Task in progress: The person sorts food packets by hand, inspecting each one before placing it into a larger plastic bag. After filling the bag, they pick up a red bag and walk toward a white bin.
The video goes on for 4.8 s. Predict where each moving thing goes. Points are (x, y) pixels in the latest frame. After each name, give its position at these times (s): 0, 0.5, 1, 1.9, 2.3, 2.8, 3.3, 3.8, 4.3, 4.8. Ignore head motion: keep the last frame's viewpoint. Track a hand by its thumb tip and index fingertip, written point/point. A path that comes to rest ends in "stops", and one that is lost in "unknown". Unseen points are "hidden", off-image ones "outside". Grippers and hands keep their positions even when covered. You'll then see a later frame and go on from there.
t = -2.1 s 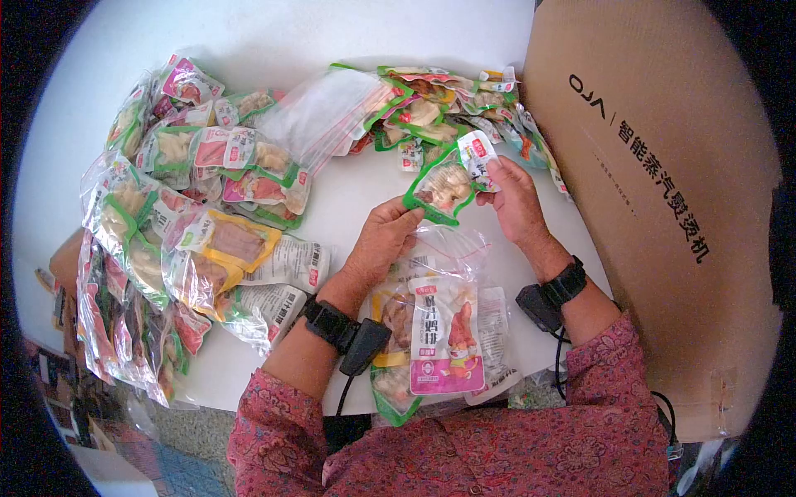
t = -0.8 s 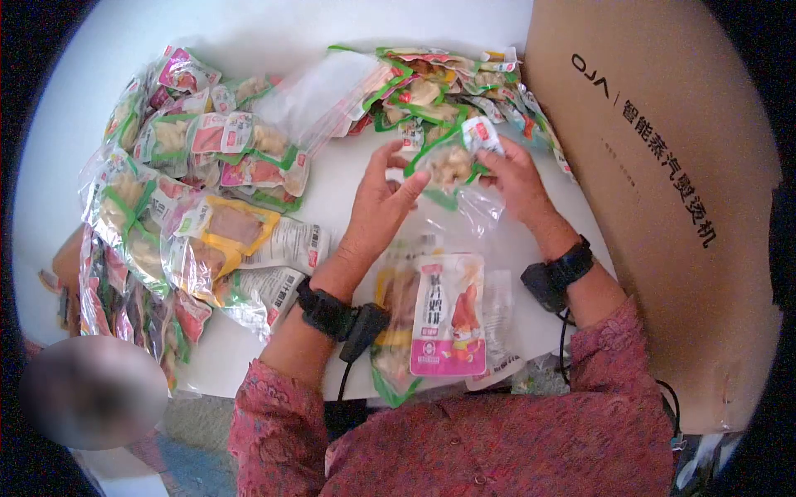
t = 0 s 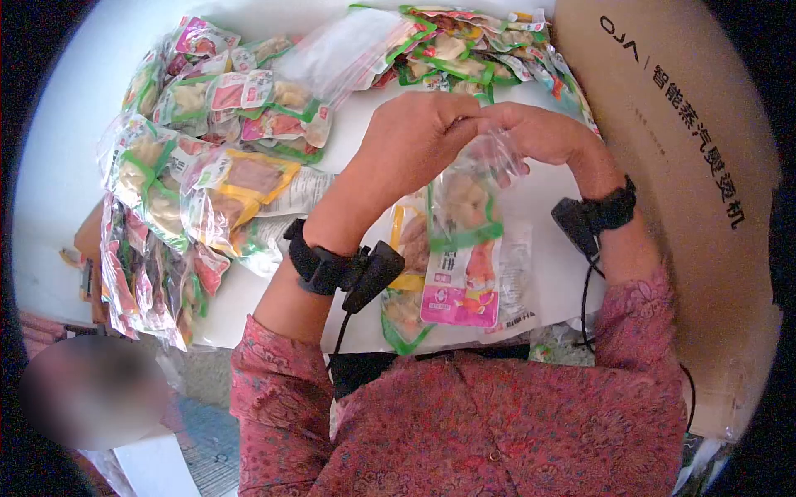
green pickled-pepper snack packet: (463, 201) (432, 312) (454, 290) stops
green packet of pale chicken wing tips: hidden hidden hidden (501, 91) (457, 93) (476, 111) (480, 112) (477, 111) (483, 115) (484, 116)
clear zip bag of snack packets: (458, 246) (451, 263) (457, 247) (458, 249) (466, 253) stops
left hand: (477, 126)/(461, 125) (488, 107)/(476, 111) (456, 132)/(458, 144) (452, 135)/(456, 128) (436, 120)/(442, 112) (437, 139)/(445, 111) (459, 139)/(462, 124) (458, 135)/(459, 123) (464, 143)/(465, 128) (464, 143)/(467, 133)
right hand: (482, 148)/(462, 140) (433, 208)/(428, 210) (583, 113)/(593, 89) (546, 96)/(528, 78) (509, 73)/(489, 71) (496, 98)/(476, 99) (491, 109)/(478, 100) (504, 98)/(488, 99) (512, 93)/(489, 92) (512, 94)/(492, 89)

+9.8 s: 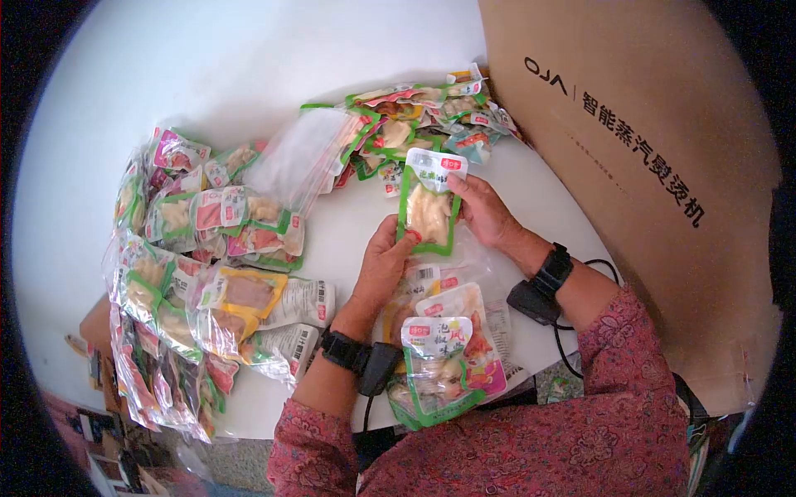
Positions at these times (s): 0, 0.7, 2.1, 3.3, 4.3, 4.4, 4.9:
left hand: (416, 234)/(420, 219) (414, 229)/(416, 217) (416, 234)/(417, 217) (422, 237)/(418, 217) (420, 238)/(417, 213) (425, 236)/(423, 216) (405, 223)/(399, 218)
right hand: (452, 176)/(434, 184) (445, 186)/(431, 185) (452, 174)/(435, 185) (453, 173)/(440, 186) (454, 173)/(442, 179) (457, 172)/(444, 172) (458, 169)/(449, 171)

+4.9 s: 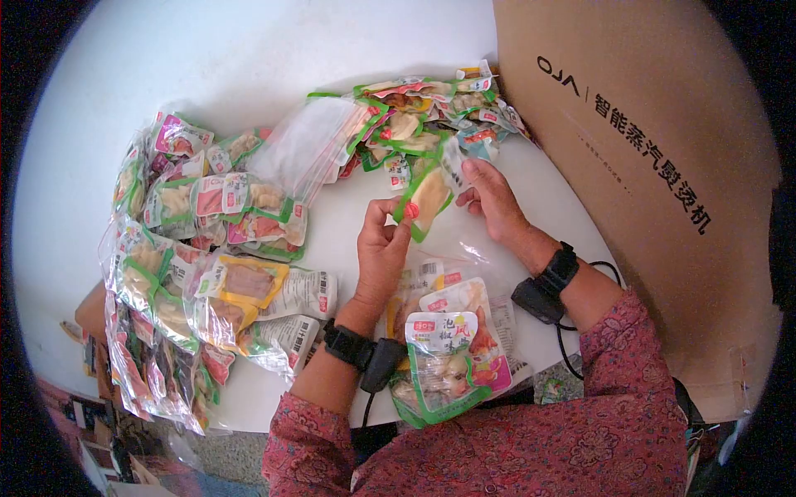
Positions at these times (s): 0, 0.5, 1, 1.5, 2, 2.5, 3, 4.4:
green packet of pale chicken wing tips: (430, 190) (453, 207) (473, 170) (426, 289) (422, 323) stops
light blue drumstick snack packet: (480, 139) (480, 139) (480, 139) (480, 139) (480, 139) (480, 139) (470, 118) (439, 170)
clear zip bag of snack packets: (448, 323) (448, 323) (446, 330) (434, 334) (440, 337) (448, 324) (446, 326) (455, 326)
left hand: (412, 217)/(406, 211) (441, 252)/(446, 243) (418, 245)/(416, 237) (427, 220)/(426, 215) (427, 218)/(424, 219) (420, 225)/(424, 219) (407, 214)/(411, 209) (426, 225)/(426, 212)
right hand: (467, 164)/(457, 166) (458, 175)/(455, 166) (493, 149)/(498, 134) (441, 215)/(426, 219) (431, 295)/(420, 294) (490, 164)/(485, 153) (498, 130)/(491, 119) (444, 189)/(437, 166)

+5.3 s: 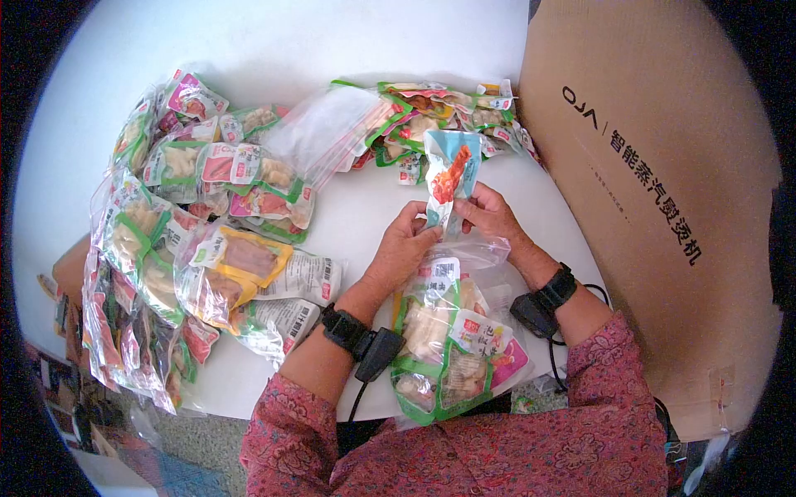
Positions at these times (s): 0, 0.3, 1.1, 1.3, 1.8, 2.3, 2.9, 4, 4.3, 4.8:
light blue drumstick snack packet: (450, 180) (451, 180) (453, 179) (454, 179) (454, 179) (456, 180) (478, 176) (432, 294) (422, 312) (423, 304)
left hand: (441, 231)/(439, 213) (441, 230)/(440, 211) (439, 227)/(438, 208) (439, 227)/(437, 206) (436, 226)/(436, 206) (432, 220)/(435, 208) (444, 225)/(436, 199) (450, 196)/(454, 197) (459, 203)/(459, 199) (472, 200)/(475, 197)
right hand: (454, 203)/(447, 194) (454, 204)/(447, 196) (454, 202)/(450, 195) (456, 202)/(451, 195) (457, 200)/(451, 196) (474, 182)/(461, 192) (503, 159)/(493, 160) (459, 238)/(441, 231) (460, 262)/(440, 258) (460, 267)/(437, 253)

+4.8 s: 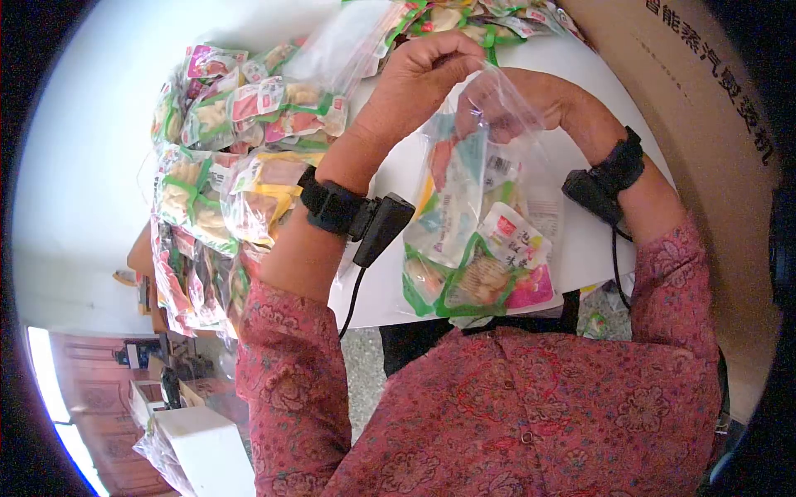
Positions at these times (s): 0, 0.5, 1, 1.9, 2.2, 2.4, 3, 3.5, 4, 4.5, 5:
light blue drumstick snack packet: (453, 189) (448, 197) (431, 233) (428, 217) stops
green packet of pale chicken wing tips: hidden hidden hidden (474, 36) (474, 36) (470, 34) (458, 56) (447, 68) (443, 52) (454, 68) (473, 75)
clear zip bag of snack packets: (480, 209) (466, 212) (463, 218) (462, 205) (476, 206) (475, 203) (479, 211) (487, 217) stops
left hand: (480, 64)/(486, 62) (481, 60)/(483, 63) (484, 58)/(486, 61) (450, 104)/(452, 111) (439, 100)/(451, 102) (417, 98)/(434, 92) (432, 99)/(438, 97) (432, 102)/(442, 96) (457, 112)/(438, 81) (437, 102)/(445, 97) (449, 112)/(461, 108)
right hand: (489, 144)/(465, 133) (482, 148)/(452, 137) (465, 190)/(431, 188) (493, 61)/(495, 62) (455, 46)/(467, 33) (459, 43)/(465, 31) (469, 49)/(467, 50) (455, 83)/(448, 70) (458, 82)/(455, 59) (473, 58)/(475, 50) (479, 61)/(470, 66)

